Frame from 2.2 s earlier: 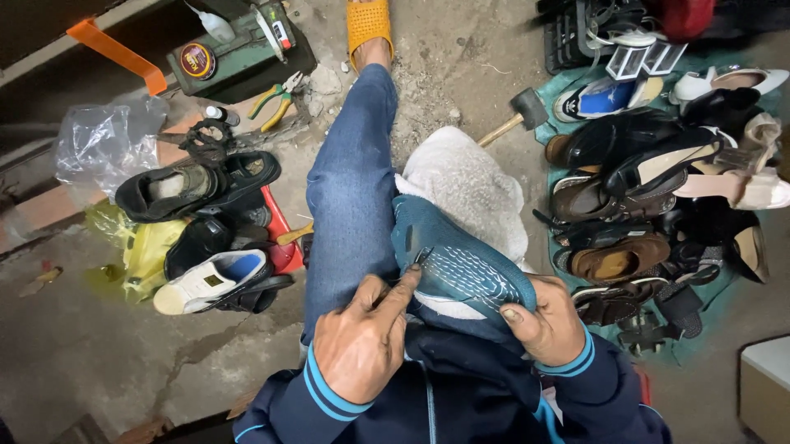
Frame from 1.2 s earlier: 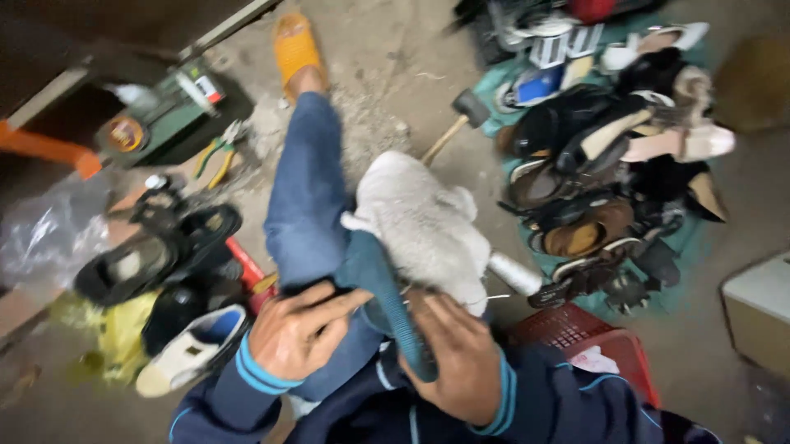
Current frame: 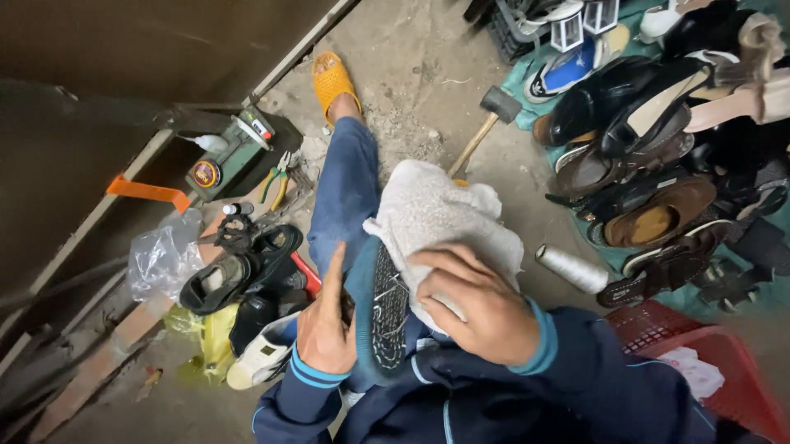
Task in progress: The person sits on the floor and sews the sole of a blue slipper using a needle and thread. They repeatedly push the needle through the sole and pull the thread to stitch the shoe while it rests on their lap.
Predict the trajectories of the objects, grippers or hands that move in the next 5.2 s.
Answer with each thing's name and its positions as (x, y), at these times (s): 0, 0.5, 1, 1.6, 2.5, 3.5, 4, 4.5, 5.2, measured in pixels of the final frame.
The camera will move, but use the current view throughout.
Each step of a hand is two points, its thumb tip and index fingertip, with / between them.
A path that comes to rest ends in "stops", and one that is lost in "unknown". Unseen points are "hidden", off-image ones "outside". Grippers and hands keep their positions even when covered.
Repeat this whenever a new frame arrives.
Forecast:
blue slipper: (377, 311) (382, 308) (372, 314) (383, 312) (386, 306) (405, 298) (391, 311) (412, 298) (453, 274)
sewing awl with dark handle: (347, 308) (350, 303) (316, 333) (313, 349) hidden (348, 354) (325, 378) (362, 378) (382, 326)
white thread: (402, 281) (396, 284) (396, 286) (475, 315) (369, 312) (373, 312) (460, 286) (385, 328) (399, 306)
left hand: (361, 304)/(337, 247) (358, 301)/(344, 250) (333, 339)/(284, 303) (338, 338)/(335, 330) (361, 327)/(357, 294) (373, 347)/(375, 346) (355, 372)/(351, 378) (382, 377)/(367, 389) (383, 351)/(386, 317)
right hand: (424, 307)/(426, 302) (413, 290)/(400, 271) (425, 287)/(414, 271) (522, 334)/(509, 346) (408, 388)/(417, 309) (447, 364)/(438, 297) (576, 258)/(552, 278) (456, 374)/(458, 311) (528, 302)/(524, 310)

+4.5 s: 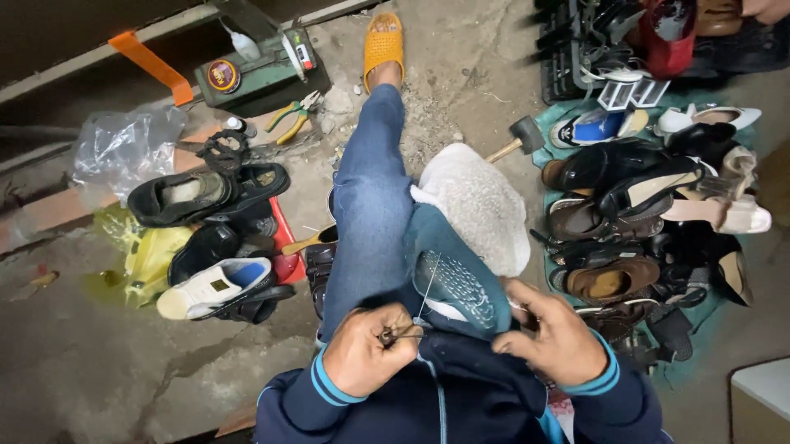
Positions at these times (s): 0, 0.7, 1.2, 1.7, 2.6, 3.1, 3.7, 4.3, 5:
blue slipper: (456, 274) (491, 265) (496, 262) (491, 273) (460, 262) (447, 275) (434, 276) (447, 275) (453, 278)
sewing awl with dark handle: (393, 335) (443, 287) (446, 274) hidden hidden (410, 257) (397, 260) (405, 261) (350, 284)
white thread: (427, 294) (465, 272) (463, 258) hidden hidden (500, 247) (483, 250) (467, 257) (442, 273)
left hand: (413, 339)/(397, 347) (436, 311)/(451, 279) (434, 308)/(453, 267) (421, 301)/(450, 266) (421, 267)/(445, 244) (423, 265)/(409, 200) (406, 272)/(409, 221) (413, 274)/(407, 223) (376, 296)/(324, 236)
right hand: (488, 353)/(495, 297) (565, 306)/(549, 315) (570, 307)/(553, 323) (489, 314)/(495, 298) (452, 316)/(486, 268) (573, 243)/(589, 227) (535, 285)/(521, 281) (477, 273)/(471, 249) (491, 269)/(484, 255)

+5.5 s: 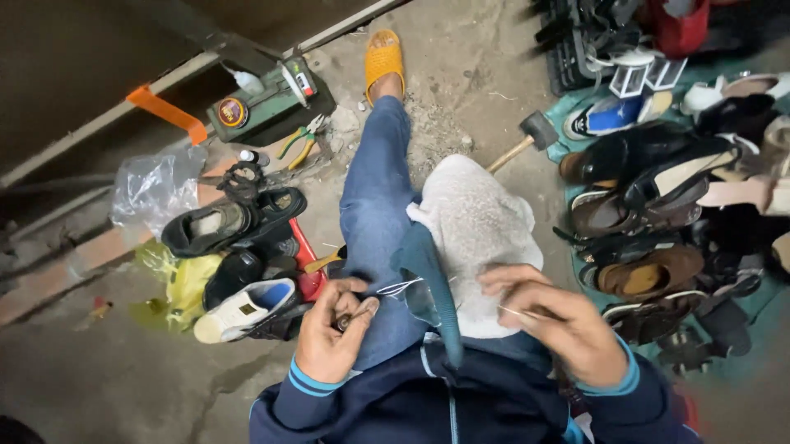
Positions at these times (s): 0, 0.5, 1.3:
sewing awl with dark handle: (349, 318) (382, 345) (381, 331)
white thread: (400, 287) (405, 297) (417, 298)
left hand: (372, 310)/(366, 291) (407, 340)/(396, 348) (407, 329)/(407, 327)
right hand: (522, 323)/(505, 330) (444, 367)/(452, 268) (533, 305)/(494, 281)

